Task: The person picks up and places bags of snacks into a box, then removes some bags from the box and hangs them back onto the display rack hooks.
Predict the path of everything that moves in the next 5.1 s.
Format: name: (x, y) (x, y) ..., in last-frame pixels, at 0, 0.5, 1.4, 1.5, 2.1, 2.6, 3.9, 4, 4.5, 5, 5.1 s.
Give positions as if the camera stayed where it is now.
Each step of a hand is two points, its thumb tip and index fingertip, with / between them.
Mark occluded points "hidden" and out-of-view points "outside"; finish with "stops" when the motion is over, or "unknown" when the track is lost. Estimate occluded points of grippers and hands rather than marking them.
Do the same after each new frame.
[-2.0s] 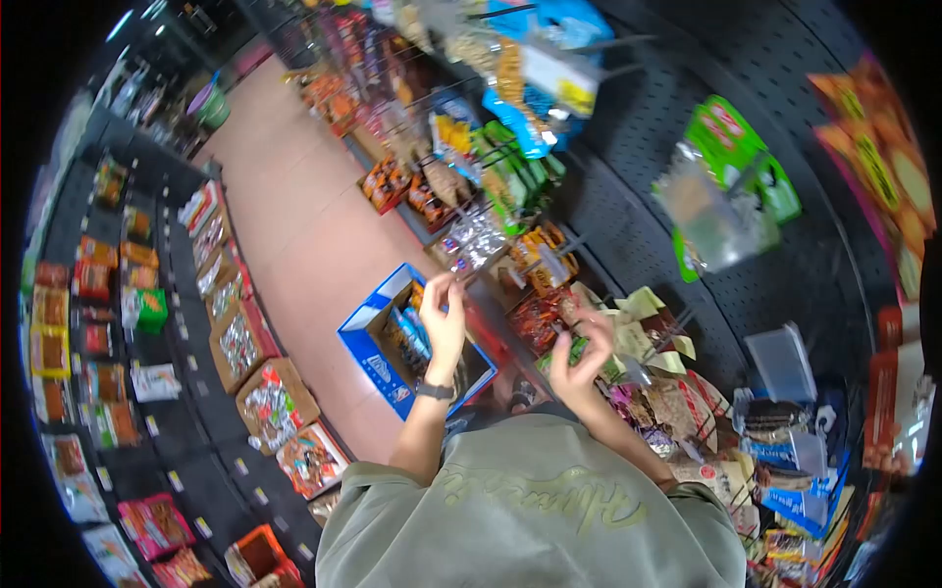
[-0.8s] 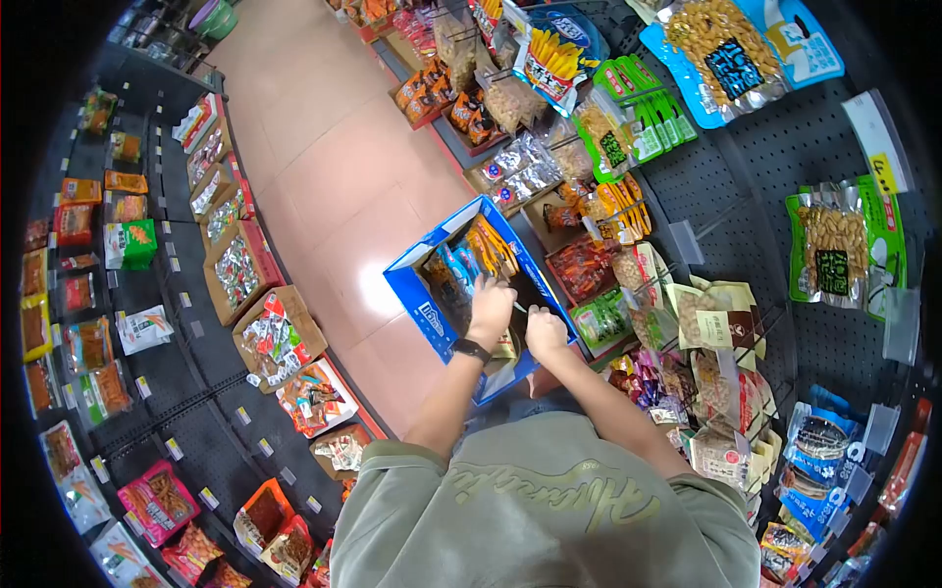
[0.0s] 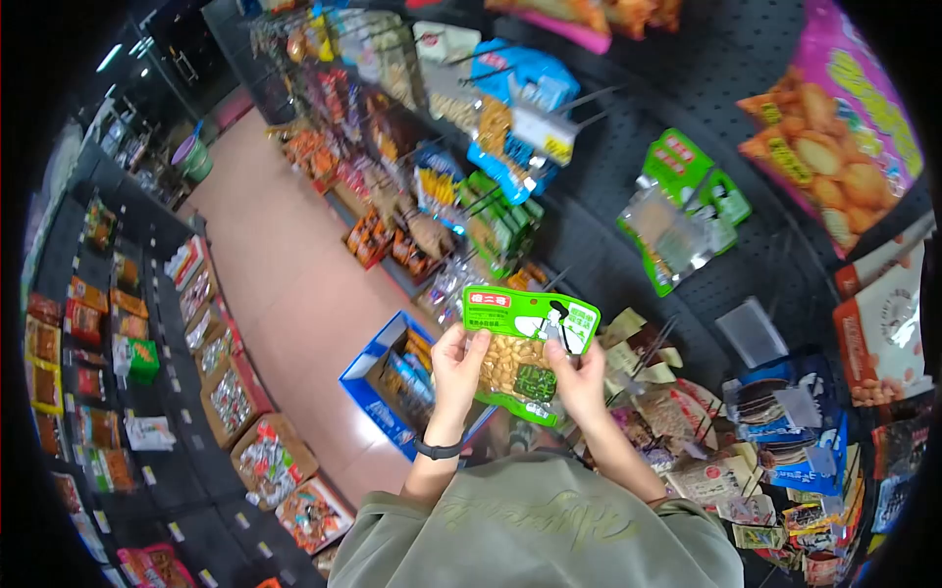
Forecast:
green peanut bag: (524, 353) (634, 291) (647, 260) (651, 246) (656, 230) stops
pale yellow rice cracker bag: (440, 410) (440, 410) (440, 410) (440, 410) (440, 410) (440, 410) (436, 407) (434, 398) (466, 368) (527, 344) (527, 339)
left hand: (486, 330)/(488, 325) (614, 252)/(610, 251) (634, 216)/(627, 220) (649, 204)/(633, 212) (421, 376)/(413, 367) (413, 383)/(414, 375) (427, 388)/(429, 387) (423, 383)/(423, 380) (454, 356)/(454, 350) (525, 300)/(525, 304) (525, 293)/(527, 295)
right hand: (548, 346)/(553, 324) (682, 277)/(679, 267) (695, 236)/(691, 230) (697, 226)/(693, 223) (628, 310)/(667, 290) (467, 399)/(462, 377) (453, 412)/(459, 412) (448, 400)/(455, 400) (507, 372)/(509, 368) (565, 323)/(569, 323) (567, 315)/(570, 317)

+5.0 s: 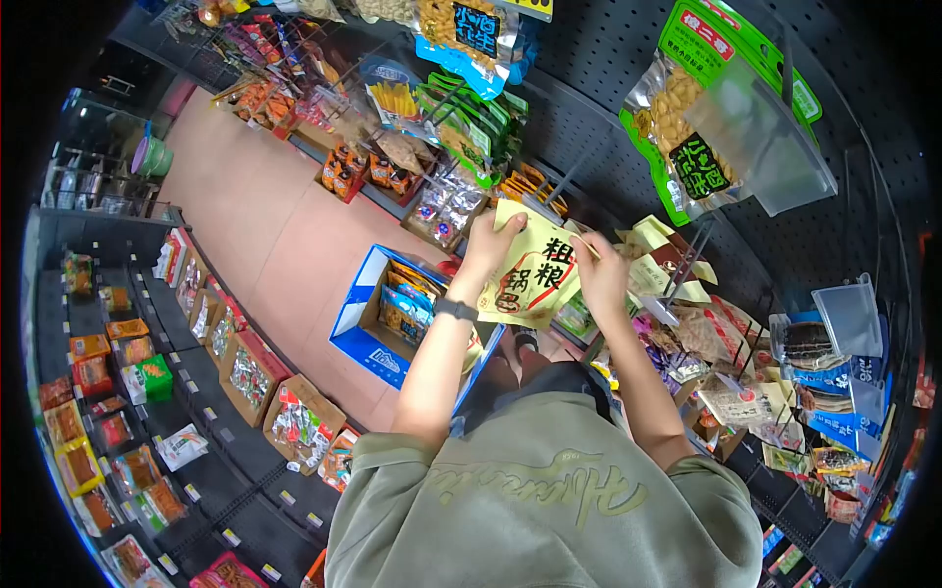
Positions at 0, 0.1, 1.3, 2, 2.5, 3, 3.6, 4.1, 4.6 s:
pale yellow rice cracker bag: (531, 269) (530, 262) (564, 184) stops
pale yellow rice cracker bag: (471, 353) (471, 353) hidden (477, 336) (450, 344) (431, 328) (469, 315) (535, 264) (534, 230)
left hand: (521, 218)/(522, 222) (519, 209)/(522, 210) (468, 235)/(463, 222) (446, 322)/(450, 301) (415, 327)/(415, 327) (400, 343)/(401, 342) (418, 311)/(395, 260) (511, 253)/(512, 246) (512, 207)/(513, 200)
right hand: (576, 242)/(581, 241) (577, 232)/(581, 233) (552, 267)/(559, 249) (464, 334)/(471, 322) (450, 350)/(453, 348) (446, 357)/(453, 353) (513, 346)/(514, 339) (579, 266)/(583, 266) (578, 223)/(582, 222)

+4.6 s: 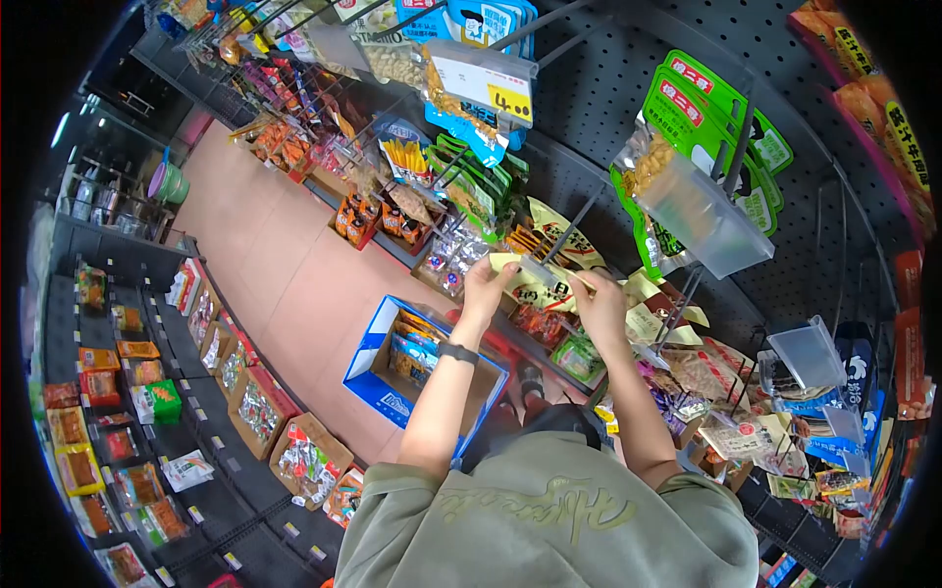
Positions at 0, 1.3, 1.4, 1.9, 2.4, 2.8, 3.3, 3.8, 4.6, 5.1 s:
green peanut bag: (671, 173) (671, 173) (671, 173) (671, 173) (671, 173) (671, 173) (671, 173) (671, 173) (675, 213) (648, 260)
green peanut bag: (706, 138) (706, 138) (706, 138) (706, 138) (706, 138) (706, 138) (706, 138) (706, 138) (675, 195) (655, 255)
green peanut bag: (727, 113) (727, 113) (727, 113) (727, 113) (727, 113) (727, 113) (727, 113) (727, 113) (668, 178) (650, 248)
pale yellow rice cracker bag: (536, 284) (545, 273) (544, 271) (541, 268) (540, 267) (548, 254) (568, 255) stops
left hand: (513, 265)/(515, 257) (527, 243)/(528, 238) (526, 243)/(527, 237) (528, 239)/(529, 234) (528, 240)/(530, 235) (533, 231)/(534, 227) (510, 222)/(500, 204) (425, 305)/(419, 287) (624, 204)/(604, 163) (635, 219)/(614, 178)
right hand: (573, 280)/(577, 278) (580, 265)/(585, 265) (579, 265)/(583, 267) (574, 268)/(578, 270) (570, 268)/(573, 268) (585, 254)/(590, 257) (657, 296)/(659, 290) (715, 237)/(776, 255) (748, 191)/(749, 189) (726, 250)/(724, 252)

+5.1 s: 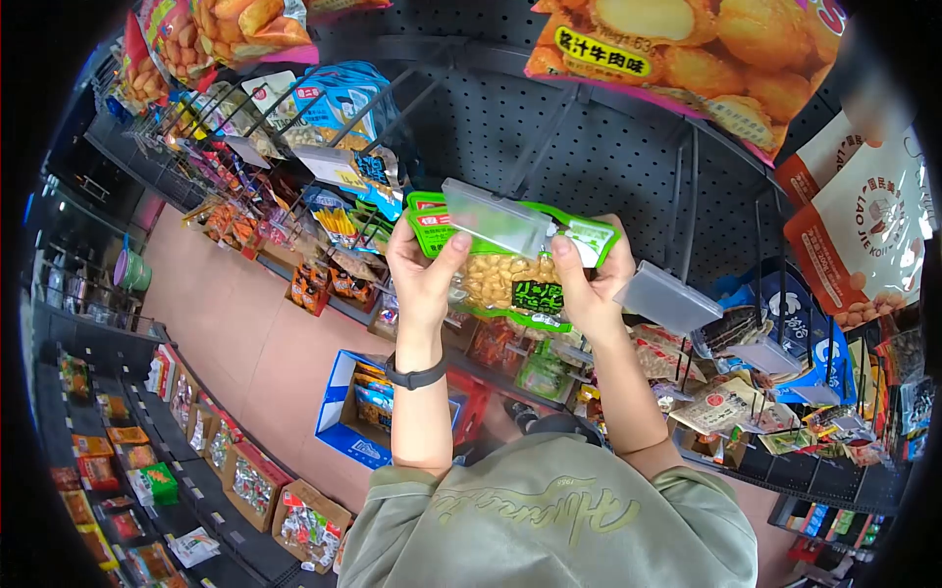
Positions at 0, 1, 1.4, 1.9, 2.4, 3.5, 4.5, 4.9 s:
green peanut bag: (509, 265) (614, 318) (616, 324) (613, 319) (614, 319) (421, 407) (414, 408) (411, 412)
green peanut bag: (511, 259) (625, 315) (627, 321) (626, 317) (627, 316) (414, 405) (408, 406) (407, 410)
green peanut bag: (512, 254) (624, 310) (626, 316) (625, 312) (627, 310) (418, 400) stops
left hand: (463, 236)/(445, 209) (619, 279)/(610, 273) (617, 271)/(614, 266) (618, 264)/(618, 254) (623, 274)/(627, 266) (411, 394)/(410, 385) (419, 408)/(402, 406) (418, 411)/(397, 408)
right hand: (557, 235)/(567, 237) (678, 298)/(689, 290) (682, 301)/(697, 288) (685, 299)/(697, 285) (683, 297)/(694, 297) (444, 389)/(441, 382) (419, 413)/(433, 413) (419, 410)/(432, 408)

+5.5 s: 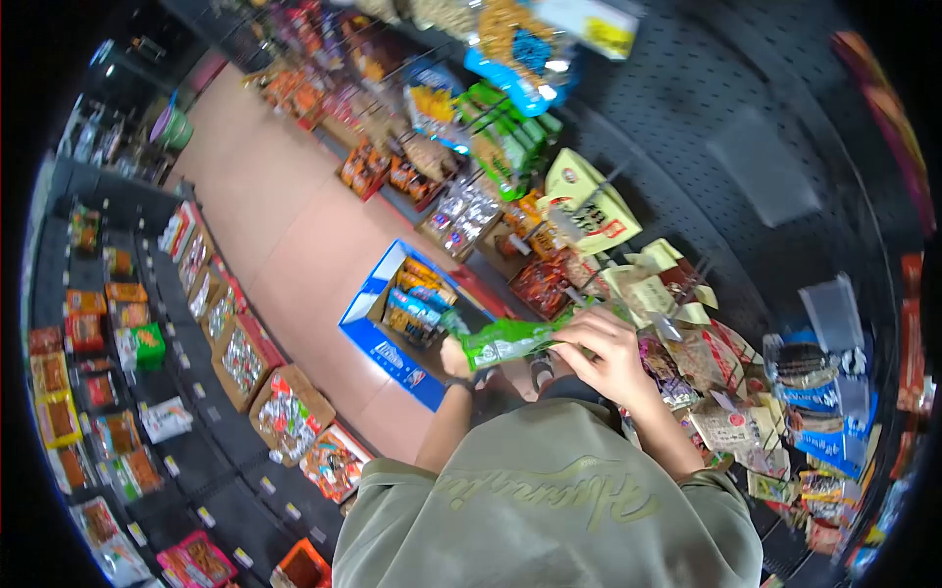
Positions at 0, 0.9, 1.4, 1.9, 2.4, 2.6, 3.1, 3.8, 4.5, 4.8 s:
green peanut bag: (455, 325) (560, 265) (629, 264) (665, 271) (642, 298) (636, 310) (580, 260) (555, 262) (580, 269) (652, 294)
green peanut bag: (455, 325) (608, 277) (693, 290) (741, 303) (701, 289) (697, 297) (796, 342) (829, 346) (819, 262) (847, 266)
green peanut bag: (518, 340) (821, 333) (818, 282) (841, 254) stops
left hand: (470, 337)/(469, 338) (548, 277)/(537, 268) (636, 271)/(626, 266) (684, 278)/(673, 271) (643, 291)/(629, 249) (643, 290)/(638, 262) (560, 260)/(565, 243) (533, 256)/(541, 241) (559, 263)/(562, 251) (636, 286)/(638, 264)
right hand: (558, 342)/(562, 337) (830, 318)/(838, 324) (837, 258)/(841, 269) (640, 326)/(710, 297) (692, 300)/(671, 284) (702, 297)/(662, 279) (755, 335)/(747, 331) (778, 341)/(774, 330) (792, 276)/(797, 266) (695, 331)/(712, 303)

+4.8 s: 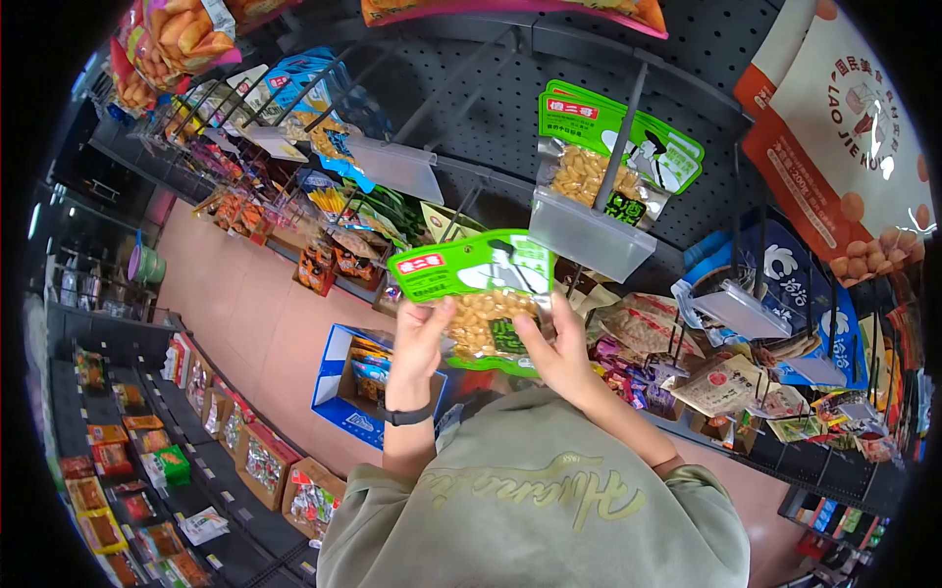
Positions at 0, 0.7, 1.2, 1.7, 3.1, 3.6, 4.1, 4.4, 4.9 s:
green peanut bag: (478, 301) (578, 273) (603, 207) (580, 192) stops
bunch of orange snack packets: hidden hidden hidden (339, 344) (356, 337) (335, 343) (343, 345) (355, 349) (357, 354)
left hand: (447, 302)/(448, 282) (399, 298)/(408, 271) (390, 313)/(395, 286) (330, 396)/(328, 388) (351, 395)/(353, 389) (358, 393)/(360, 387) (361, 396)/(364, 390) (370, 389)/(373, 383) (361, 370)/(364, 371)
right hand: (518, 320)/(534, 285) (612, 289)/(621, 278) (629, 233)/(632, 221) (580, 259)/(633, 232) (372, 353)/(384, 341) (350, 358)/(361, 357) (362, 358)/(371, 359) (376, 363)/(386, 364) (382, 369)/(391, 370)

